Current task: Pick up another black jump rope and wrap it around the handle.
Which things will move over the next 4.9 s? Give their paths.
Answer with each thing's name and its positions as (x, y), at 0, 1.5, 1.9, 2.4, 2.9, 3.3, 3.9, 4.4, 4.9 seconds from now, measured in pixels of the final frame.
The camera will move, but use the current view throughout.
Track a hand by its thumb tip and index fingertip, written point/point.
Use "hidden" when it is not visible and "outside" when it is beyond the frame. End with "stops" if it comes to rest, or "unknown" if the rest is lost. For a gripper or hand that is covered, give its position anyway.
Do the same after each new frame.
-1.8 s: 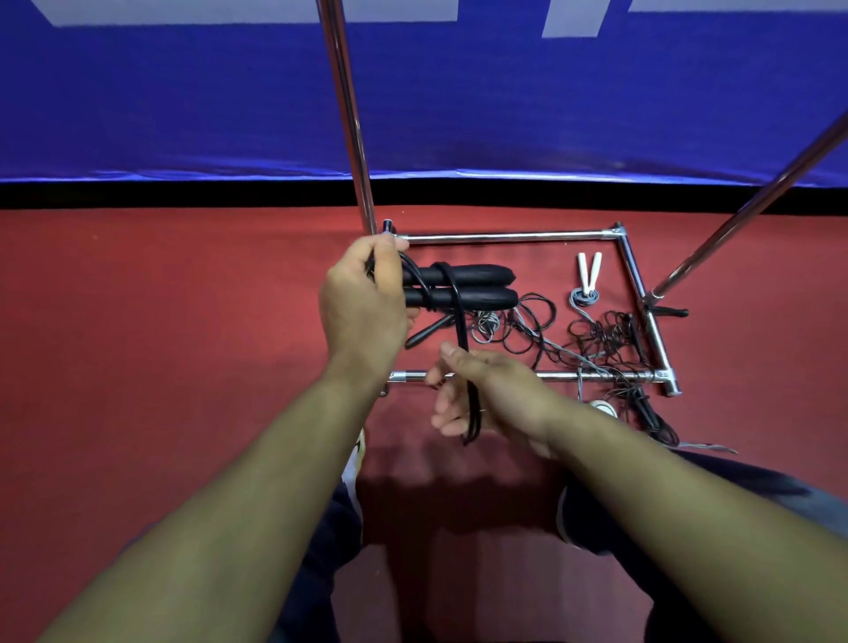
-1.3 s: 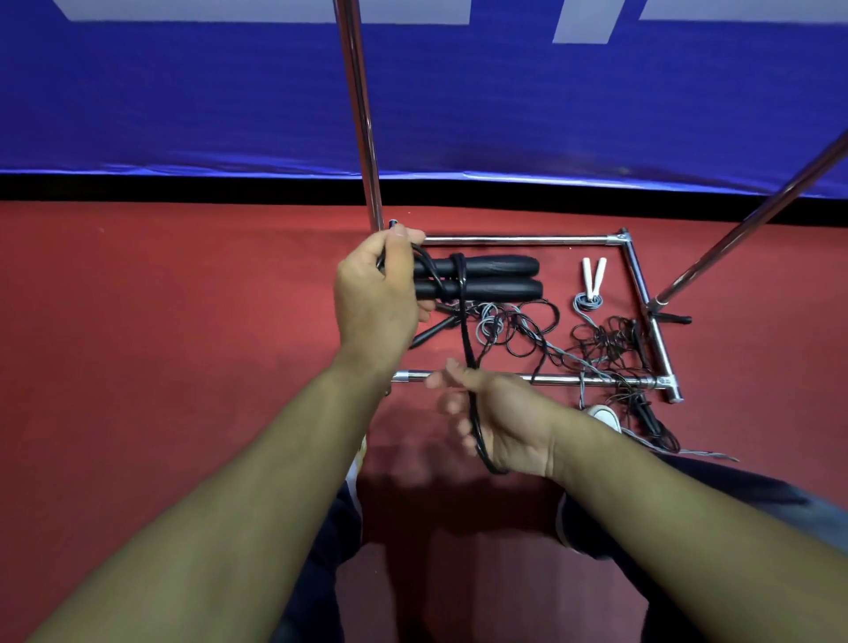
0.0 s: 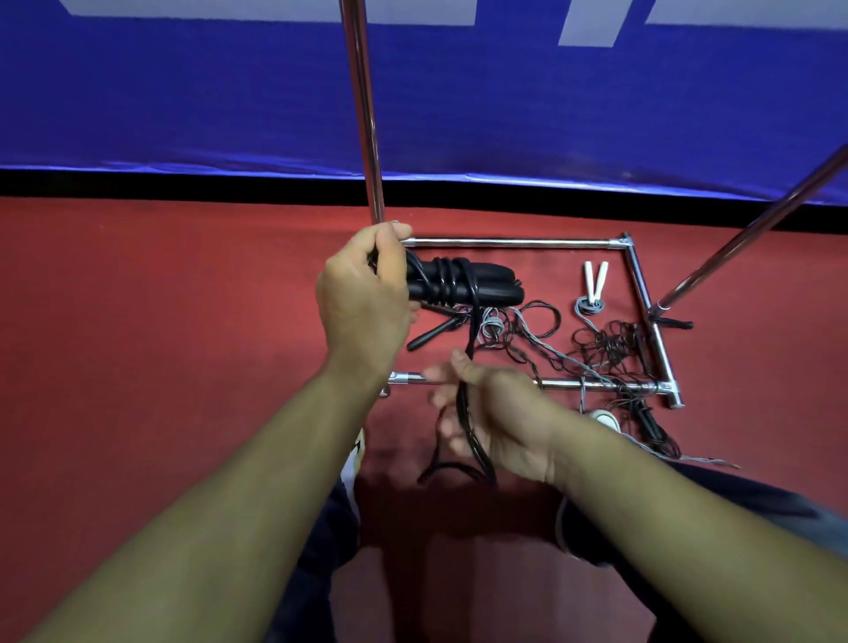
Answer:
black jump rope with thick handles: (453, 282) (461, 332) (447, 292) (449, 285) (433, 273) (380, 243) (448, 326) (447, 278) (396, 257)
left hand: (377, 229)/(410, 227) (412, 268)/(439, 283) (375, 234)/(407, 239) (369, 227)/(406, 229) (344, 218)/(380, 222) (292, 226)/(327, 219) (396, 264)/(424, 280) (357, 231)/(393, 237) (303, 220)/(342, 212)
right hand: (451, 351)/(437, 373) (542, 293)/(540, 285) (460, 344)/(462, 349) (423, 376)/(385, 418) (444, 372)/(445, 388) (513, 311)/(481, 332) (555, 292)/(544, 280) (453, 351)/(465, 352) (497, 330)/(463, 338)

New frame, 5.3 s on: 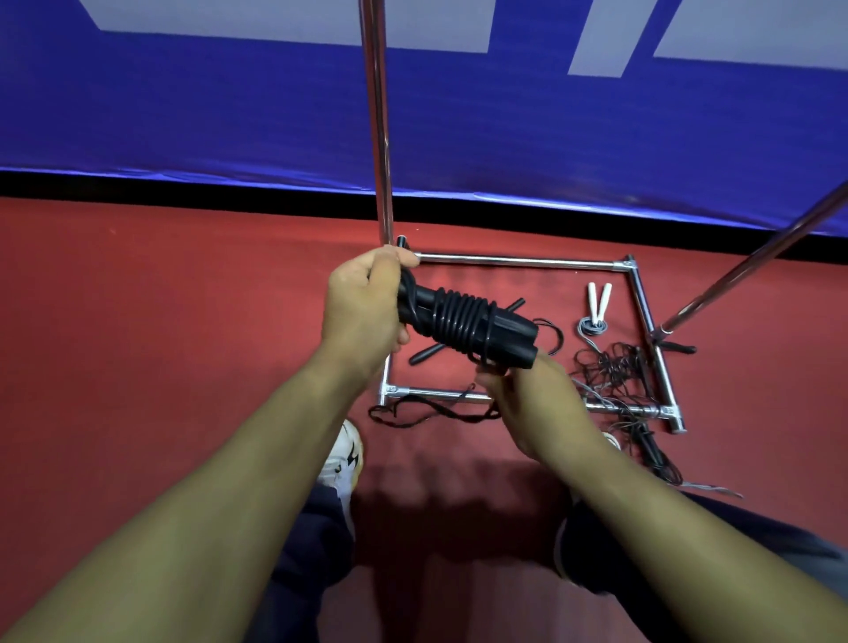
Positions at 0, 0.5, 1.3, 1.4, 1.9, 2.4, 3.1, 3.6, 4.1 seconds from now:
black jump rope with thick handles: (457, 321) (449, 325) (445, 308) (472, 319) (426, 291) (439, 301) (458, 344) (442, 303) (411, 286)
left hand: (383, 260)/(416, 270) (380, 264)/(410, 275) (365, 249)/(403, 252) (391, 257)/(428, 260) (336, 242)/(375, 238) (347, 248)/(385, 256) (388, 272)/(417, 283) (357, 251)/(393, 265) (323, 249)/(358, 248)
right hand: (487, 372)/(483, 367) (473, 392)/(484, 387) (449, 400)/(469, 423) (471, 401)/(467, 419) (487, 363)/(458, 370) (455, 379)/(445, 379) (533, 365)/(528, 359) (501, 352)/(489, 344) (501, 366)/(486, 380)

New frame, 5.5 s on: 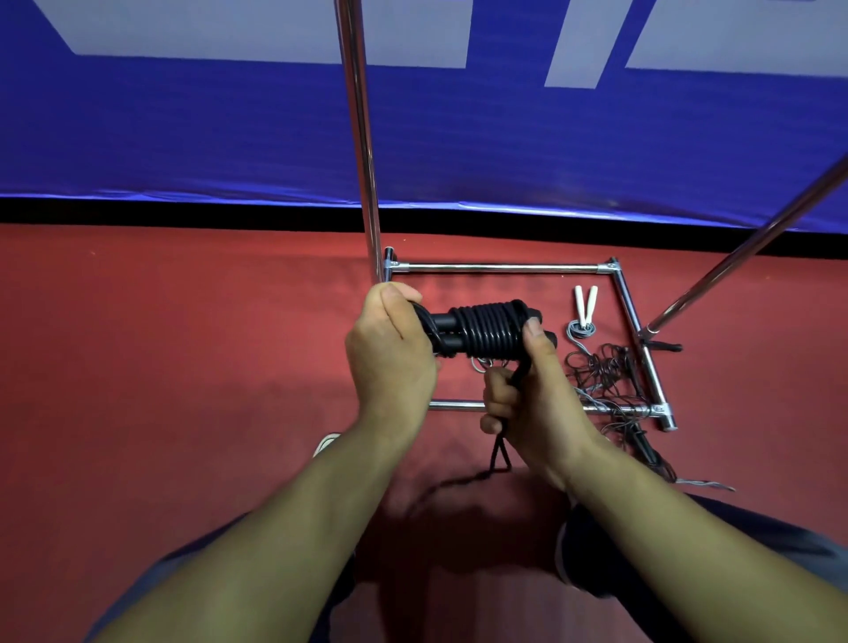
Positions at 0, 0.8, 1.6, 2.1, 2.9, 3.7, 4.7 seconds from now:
black jump rope with thick handles: (480, 330) (417, 326) (431, 314) (456, 388) (424, 328) (395, 303) (363, 281)
left hand: (389, 288)/(425, 299) (339, 276)/(372, 283) (347, 277)/(383, 284) (411, 307)/(430, 336) (337, 276)/(368, 282) (311, 282)/(341, 266) (269, 285)/(296, 272)
right hand: (525, 316)/(481, 342) (457, 414)/(438, 414) (556, 342)/(551, 328) (581, 330)/(570, 307) (446, 406)/(439, 430) (432, 440)/(419, 446) (487, 392)/(468, 400)

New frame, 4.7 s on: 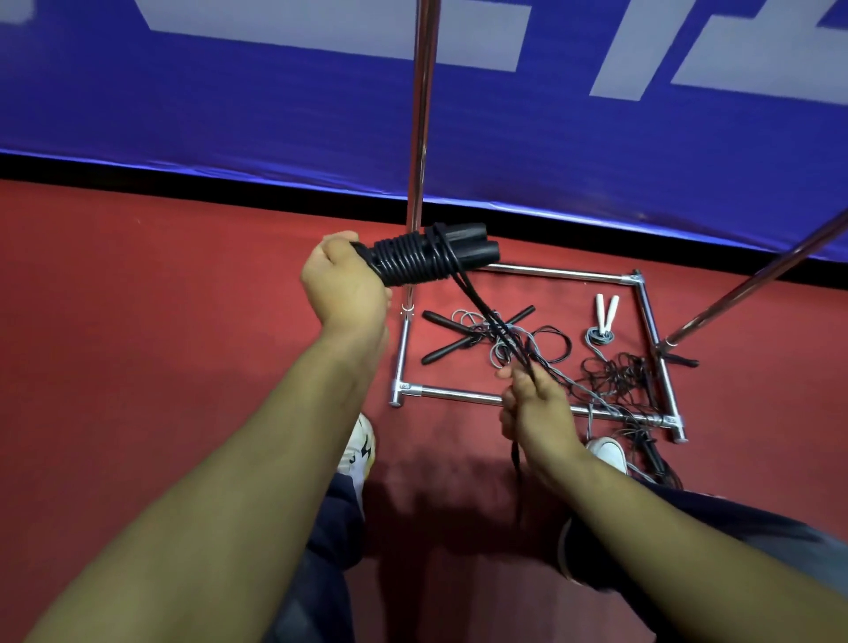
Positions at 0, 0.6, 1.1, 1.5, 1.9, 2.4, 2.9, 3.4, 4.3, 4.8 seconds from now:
black jump rope with thick handles: (415, 257) (408, 266) (456, 358) (470, 322) (458, 294) (426, 278) (442, 274) (408, 263) (473, 345) (474, 324)
left hand: (332, 252)/(359, 241) (334, 252)/(358, 247) (415, 293)/(437, 312) (398, 260)/(424, 267) (380, 272)/(414, 263) (347, 259)/(373, 242) (361, 256)/(392, 247) (324, 265)/(350, 254) (408, 277)/(433, 290) (388, 280)/(418, 283)
right hand: (516, 374)/(499, 379) (497, 409)/(510, 410) (603, 327)/(581, 312) (504, 376)/(493, 367) (500, 364)/(500, 350) (473, 407)/(455, 398) (499, 388)/(494, 390) (524, 388)/(496, 411) (543, 359)/(524, 344) (519, 356)/(522, 344)

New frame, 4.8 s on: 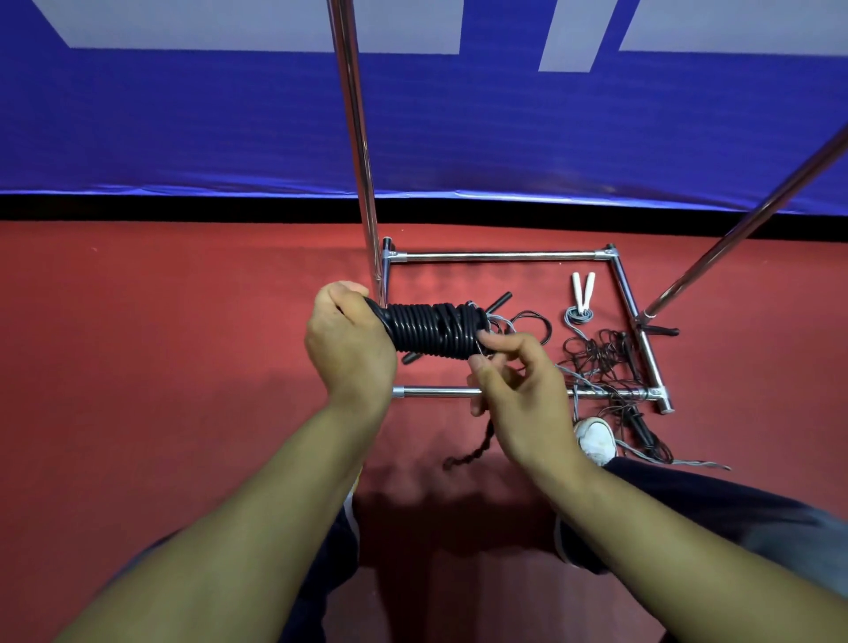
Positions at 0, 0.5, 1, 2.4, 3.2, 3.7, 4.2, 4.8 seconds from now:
black jump rope with thick handles: (427, 329) (448, 335) (446, 319) (368, 279) (443, 336) (440, 321) (420, 301) (425, 298)
left hand: (331, 292)/(363, 292) (364, 303)/(395, 307) (360, 283)/(391, 286) (289, 287)/(313, 273) (357, 281)/(385, 286) (348, 280)/(380, 283) (326, 277)/(356, 273) (328, 278)/(358, 273)
right hand: (477, 357)/(477, 344) (497, 313)/(475, 344) (484, 330)/(435, 381) (494, 360)/(465, 373) (495, 353)/(484, 326) (482, 345)/(472, 408) (477, 354)/(465, 376) (467, 368)/(459, 375)

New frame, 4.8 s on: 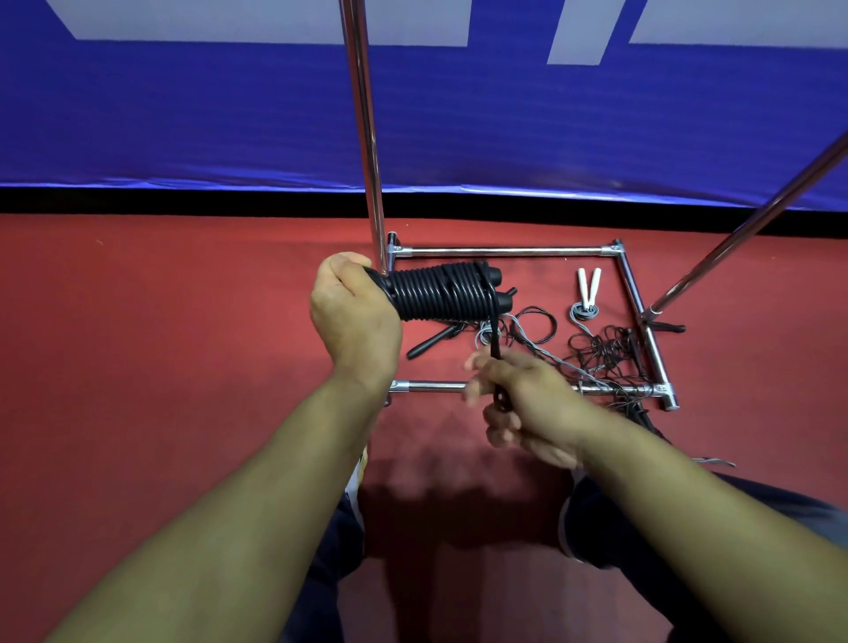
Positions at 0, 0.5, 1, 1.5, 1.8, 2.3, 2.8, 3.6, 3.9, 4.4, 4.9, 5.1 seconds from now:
black jump rope with thick handles: (435, 292) (409, 277) (435, 283) (394, 276) (436, 293) (405, 290) (426, 311) (544, 364) (530, 394) (532, 392) (514, 392) (510, 397)
left hand: (338, 270)/(368, 266) (315, 271)/(345, 262) (341, 264)/(374, 246) (306, 278)/(334, 267) (344, 273)/(370, 266) (318, 288)/(344, 279) (334, 270)/(362, 269) (500, 275)/(520, 295) (516, 289)/(524, 316) (539, 291)/(534, 319) (530, 294)/(536, 317) (527, 294)/(531, 318)
right hand: (476, 362)/(468, 368) (478, 365)/(452, 350) (492, 357)/(476, 359) (484, 357)/(457, 350) (484, 380)/(488, 393) (522, 349)/(504, 378) (453, 416)/(463, 437) (513, 388)/(501, 387) (509, 376)/(503, 361) (528, 344)/(535, 340) (524, 314)/(510, 301) (516, 320)/(517, 325)

